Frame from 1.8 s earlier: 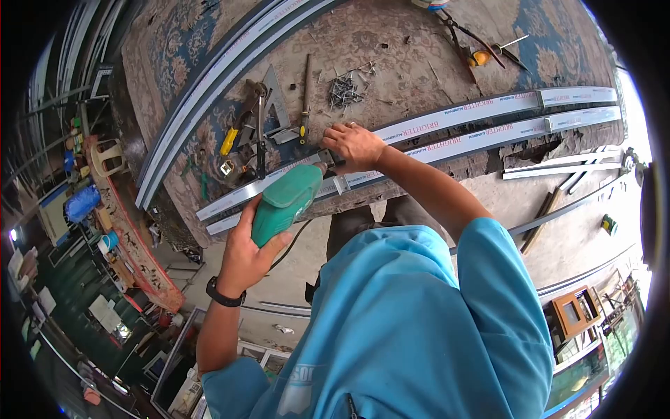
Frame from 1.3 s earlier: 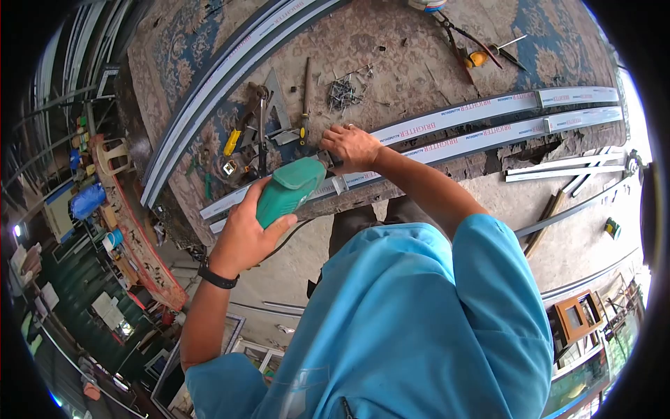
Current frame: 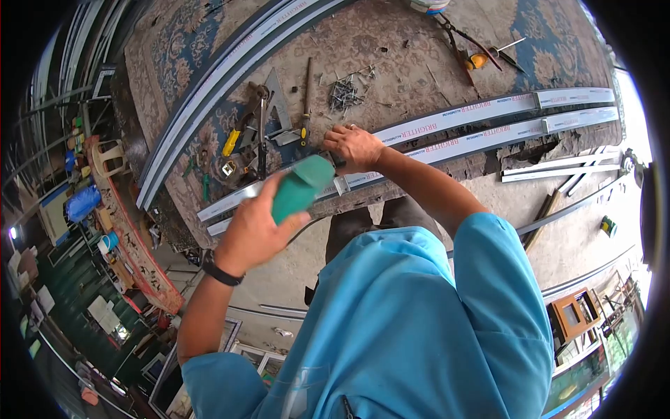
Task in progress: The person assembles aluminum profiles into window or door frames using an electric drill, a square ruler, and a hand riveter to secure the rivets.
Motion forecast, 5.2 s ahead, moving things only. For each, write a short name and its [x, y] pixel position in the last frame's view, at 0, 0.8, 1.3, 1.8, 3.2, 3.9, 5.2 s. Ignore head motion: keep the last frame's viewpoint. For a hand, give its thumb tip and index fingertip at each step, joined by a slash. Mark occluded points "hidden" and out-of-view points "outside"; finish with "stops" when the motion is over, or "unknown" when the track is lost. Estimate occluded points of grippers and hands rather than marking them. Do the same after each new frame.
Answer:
green electric drill: [301, 186] [186, 230] [177, 193] stops
hand riveter with yellow grip: [256, 124] [256, 124] [256, 124] [256, 124] [312, 212] [289, 204] [314, 198]
blind rivet: hidden hidden hidden [331, 109] [260, 194] hidden hidden
left hand: [304, 217]/[285, 175] [174, 260]/[169, 223] [195, 190]/[177, 187] [212, 168]/[203, 166] [318, 225]/[299, 210] [300, 203]/[283, 185] [319, 236]/[303, 229]
right hand: [339, 172]/[327, 147] [331, 169]/[317, 136] [344, 119]/[345, 115] [324, 114]/[327, 109] [266, 194]/[266, 184] [324, 170]/[313, 153] [321, 159]/[312, 176]

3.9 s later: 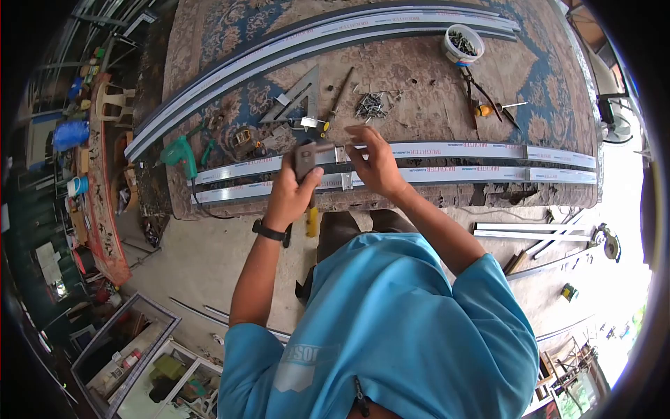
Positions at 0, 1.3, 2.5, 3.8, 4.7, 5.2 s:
hand riveter with yellow grip: [307, 173] [317, 187] [310, 192] [241, 117] [269, 100] [269, 100]
aluminum profile with white film: [396, 150] [396, 150] [396, 150] [396, 150] [396, 150] [423, 155]
aluminum profile with white film: [406, 175] [406, 175] [406, 175] [406, 175] [406, 175] [423, 169]
left hand: [320, 172]/[306, 155] [312, 224]/[297, 214] [316, 210]/[303, 193] [233, 141]/[229, 124] [296, 191]/[301, 152] [283, 192]/[301, 158]
right hand: [350, 150]/[347, 132] [340, 150]/[323, 164] [334, 153]/[325, 166] [348, 162]/[340, 139] [419, 181]/[427, 189] [425, 165]/[417, 155]

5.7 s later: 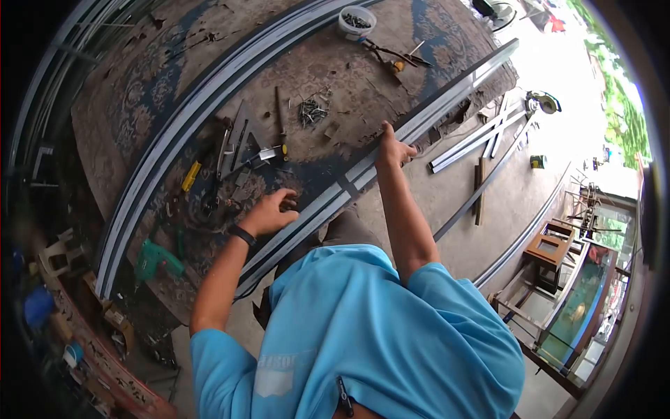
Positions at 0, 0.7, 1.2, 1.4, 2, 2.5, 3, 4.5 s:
aluminum profile with white film: [366, 162] [356, 146] [348, 149] stops
small aluminum bracket: hidden hidden hidden hidden [256, 160] [255, 177] [260, 172] [321, 163]
shiny aluminum angle piece: [267, 154] [267, 154] [265, 155] [264, 146] [234, 153] stops
left hand: [298, 220]/[293, 191] [298, 226]/[285, 182] [264, 159]/[252, 149] [256, 147]/[253, 147] [234, 178]/[222, 168] [260, 184]/[248, 167] [262, 186]/[250, 167] [325, 172]/[316, 156]
right hand: [383, 123]/[411, 149] [368, 126]/[381, 116] [328, 149]/[326, 132] [313, 150]/[310, 136] [264, 164]/[264, 161] [260, 170]/[263, 173] [267, 164]/[265, 169] [357, 145]/[356, 140]

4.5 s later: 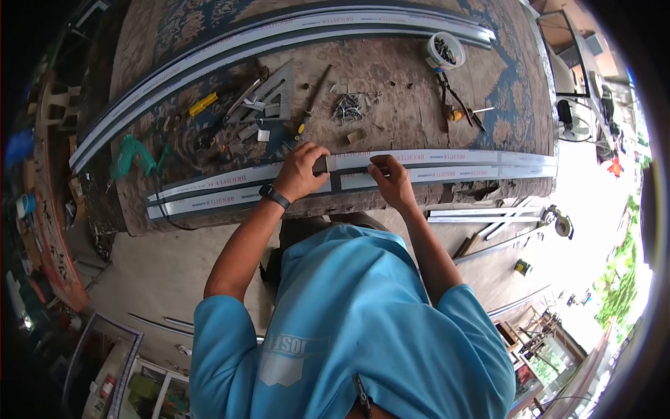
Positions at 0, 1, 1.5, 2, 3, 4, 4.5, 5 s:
green-handled tin snips: [166, 134] [166, 134] [166, 134] [166, 134] [164, 128] [224, 152] [312, 194] [322, 194]
small aluminum bracket: [327, 163] [328, 166] [328, 162] [328, 162] [334, 157] [338, 159] [356, 159] [368, 166]
left hand: [325, 173]/[327, 154] [325, 179]/[321, 148] [331, 167]/[323, 150] [330, 164]/[322, 160] [174, 152]/[155, 134] [239, 193]/[246, 159] [309, 225]/[300, 192] [305, 224]/[305, 189]
right hand: [371, 167]/[373, 161] [335, 179]/[325, 152] [338, 176]/[329, 152] [337, 176]/[330, 152] [337, 161]/[331, 156] [345, 148]/[342, 143] [362, 157]/[360, 160] [373, 167]/[367, 173]

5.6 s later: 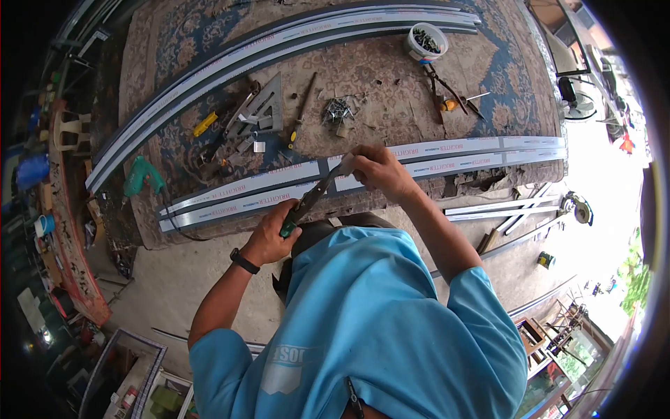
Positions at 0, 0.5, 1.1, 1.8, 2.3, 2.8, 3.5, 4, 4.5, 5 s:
green-handled tin snips: [311, 198] [317, 210] [323, 211] [342, 210] [343, 207] [336, 212] [334, 217] [314, 206] [306, 212] [305, 208]
small aluminum bracket: [348, 164] [362, 174] [363, 177] hidden hidden [373, 185] [367, 193] [373, 189] [362, 187] [349, 186]
left hand: [298, 230]/[296, 200] [306, 236]/[305, 205] [308, 238]/[306, 212] [320, 239]/[313, 210] [322, 229]/[322, 212] [316, 234]/[320, 206] [319, 240]/[319, 211] [314, 250]/[321, 229] [305, 262]/[315, 222] [295, 261]/[309, 230]
right hand: [351, 162]/[346, 168] [359, 181]/[357, 189] [363, 186]/[359, 195] [367, 179]/[363, 195] [373, 191]/[371, 192] [372, 192]/[366, 200] [367, 202]/[362, 208] [369, 194]/[363, 194] [354, 193]/[348, 189] [342, 192]/[330, 182]

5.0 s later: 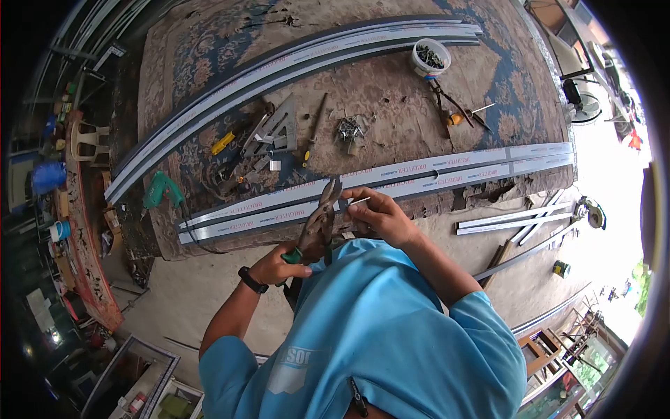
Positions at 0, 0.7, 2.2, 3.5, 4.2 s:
green-handled tin snips: [317, 223] [313, 216] [327, 225] [214, 175] [214, 175]
metal file with yellow handle: [315, 128] [315, 128] [315, 128] [326, 123] [361, 183]
small aluminum bracket: [358, 202] [353, 199] [368, 200] [396, 184] [386, 175]
left hand: [308, 272]/[321, 244] [302, 264]/[319, 237] [308, 272]/[322, 244] [318, 149]/[322, 148] [352, 215]/[347, 187]
right hand: [351, 207]/[341, 198] [345, 205]/[334, 196] [359, 202]/[351, 193] [394, 186]/[398, 180] [387, 177]/[385, 174]

